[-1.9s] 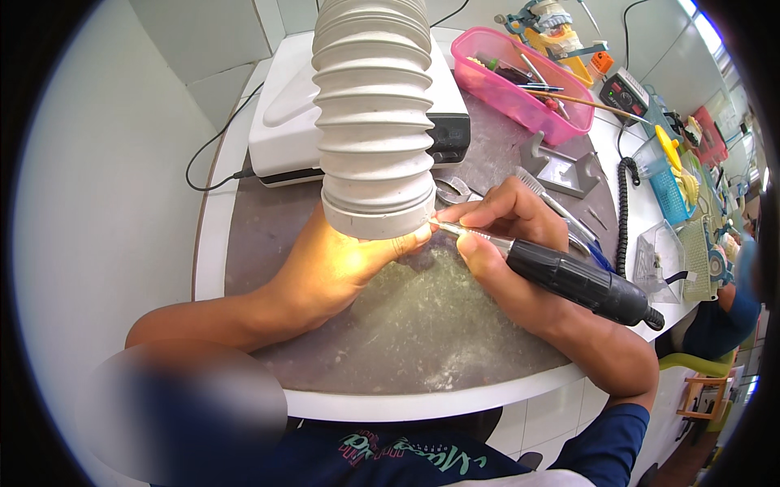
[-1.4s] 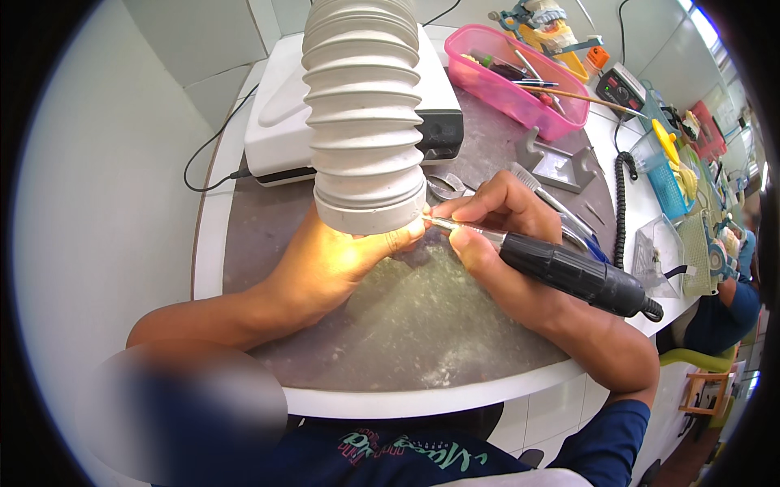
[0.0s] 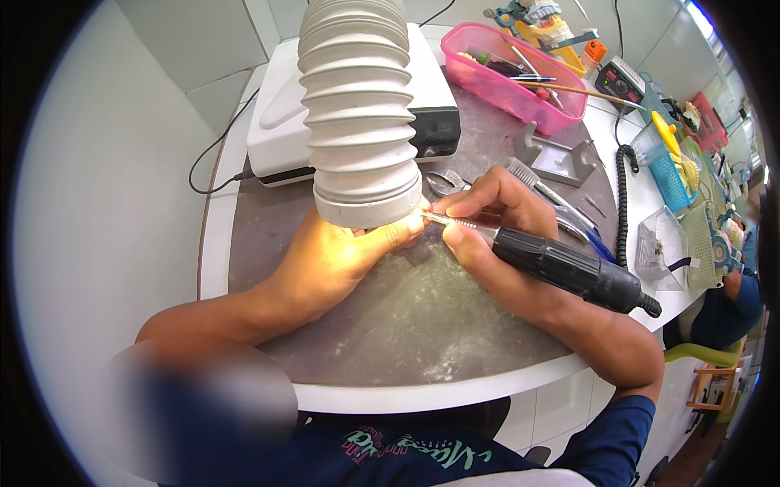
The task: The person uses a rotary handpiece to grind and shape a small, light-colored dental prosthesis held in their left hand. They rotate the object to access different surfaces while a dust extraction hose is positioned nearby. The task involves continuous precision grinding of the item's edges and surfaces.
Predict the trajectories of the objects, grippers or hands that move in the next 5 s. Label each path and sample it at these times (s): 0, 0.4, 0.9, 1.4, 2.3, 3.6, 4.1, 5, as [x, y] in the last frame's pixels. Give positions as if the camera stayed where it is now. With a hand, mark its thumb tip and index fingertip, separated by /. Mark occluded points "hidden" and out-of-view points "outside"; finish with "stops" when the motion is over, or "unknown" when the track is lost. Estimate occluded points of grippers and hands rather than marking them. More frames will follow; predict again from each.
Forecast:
black rotary handpiece: [544, 259] [545, 263] [519, 264] [512, 253] [521, 228] [545, 254] [541, 257] [535, 257]
small light-colored dental prosthesis: [422, 213] [419, 214] [395, 212] [400, 212] [415, 205] [419, 213] stops
left hand: [418, 224]/[420, 203] [417, 221]/[417, 203] [392, 222]/[390, 198] [400, 223]/[398, 203] [408, 214]/[406, 209] [425, 221]/[427, 209] [422, 225]/[425, 207] [419, 222]/[425, 204]
right hand: [450, 231]/[459, 219] [450, 235]/[457, 220] [443, 249]/[456, 226] [434, 236]/[446, 217] [434, 216]/[443, 202] [452, 229]/[463, 217] [450, 232]/[461, 218] [446, 235]/[457, 220]

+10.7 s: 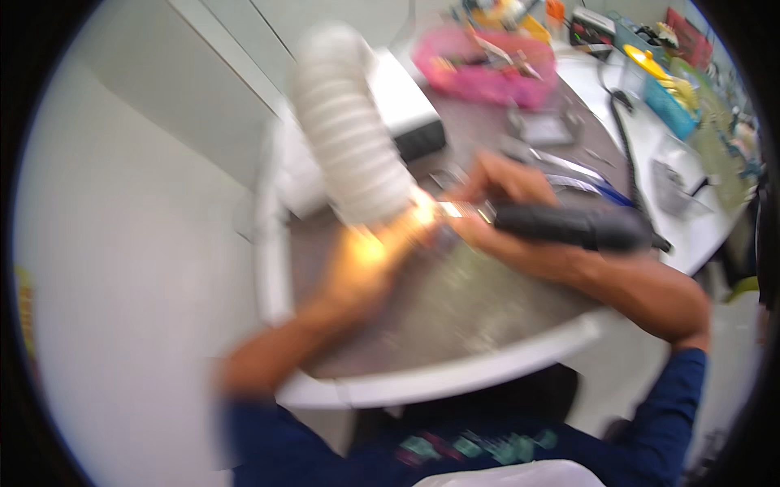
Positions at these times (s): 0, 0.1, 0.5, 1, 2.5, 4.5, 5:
black rotary handpiece: [548, 224] [553, 246] [521, 240] [560, 233] [549, 242] [559, 249] [559, 249]
small light-colored dental prosthesis: [428, 208] [449, 243] [418, 239] [447, 227] [460, 243] hidden [451, 243]
left hand: [431, 220]/[431, 216] [450, 248]/[454, 245] [417, 241]/[427, 241] [454, 231]/[458, 224] [455, 250]/[458, 239] unknown
right hand: [462, 229]/[470, 213] [463, 240]/[469, 225] [438, 256]/[452, 240] [477, 233]/[485, 221] [490, 255]/[490, 230] [477, 251]/[484, 238] [477, 250]/[484, 237]

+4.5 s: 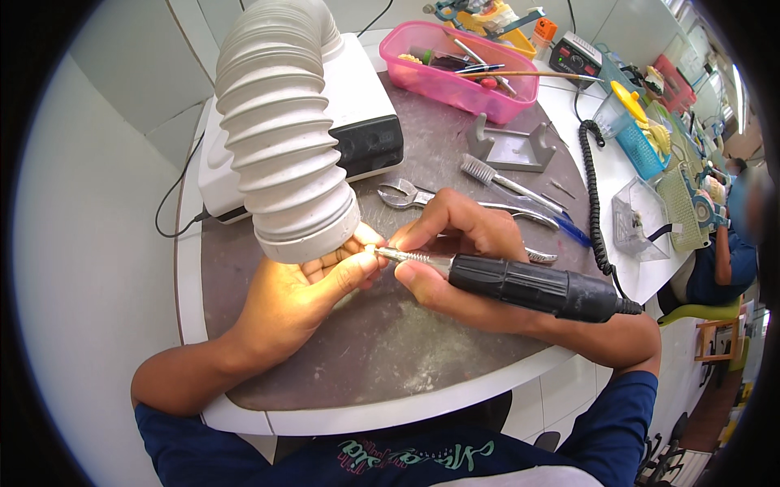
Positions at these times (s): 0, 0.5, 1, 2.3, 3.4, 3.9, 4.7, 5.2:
black rotary handpiece: [506, 280] [506, 281] [511, 278] [515, 277] [509, 280] [501, 281] [489, 282] [485, 279]
small light-colored dental prosthesis: hidden [370, 249] [374, 245] [375, 244] [367, 247] [364, 247] [355, 246] [347, 244]

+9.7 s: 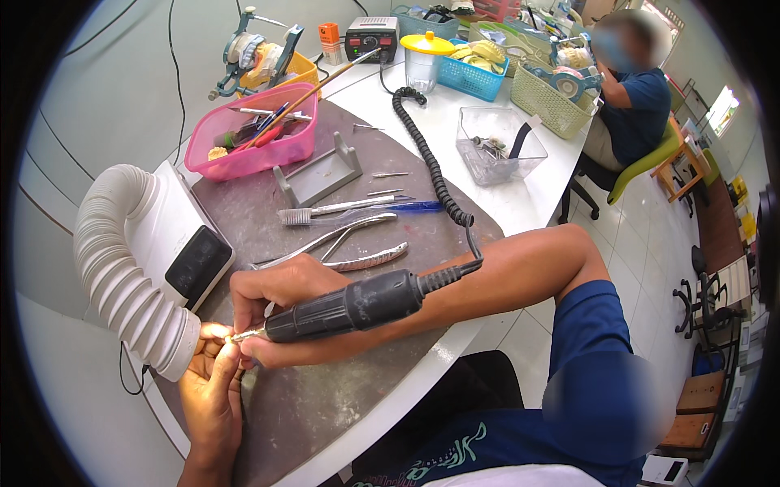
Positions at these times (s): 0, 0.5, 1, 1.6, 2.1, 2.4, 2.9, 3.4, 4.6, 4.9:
black rotary handpiece: [328, 313] [332, 312] [333, 312] [331, 311] [327, 314] [328, 311] [330, 315] [346, 308] [336, 305] [344, 311]
small light-colored dental prosthesis: [229, 340] [233, 338] [235, 337] [233, 338] [230, 339] [230, 339] [231, 339] [246, 331] [239, 329] [238, 328]
left hand: [232, 346]/[226, 329] [235, 343]/[231, 329] [239, 345]/[238, 328] [235, 345]/[231, 329] [234, 347]/[224, 331] [234, 345]/[227, 327] [232, 346]/[227, 328] [244, 340]/[251, 328] [244, 340]/[244, 317] [241, 337]/[243, 314]
right hand: [256, 357]/[258, 329] [258, 352]/[260, 328] [256, 349]/[257, 326] [256, 351]/[258, 329] [254, 355]/[257, 329] [256, 353]/[257, 325] [257, 356]/[258, 328] [266, 344]/[266, 323] [267, 330]/[265, 303] [274, 335]/[269, 311]

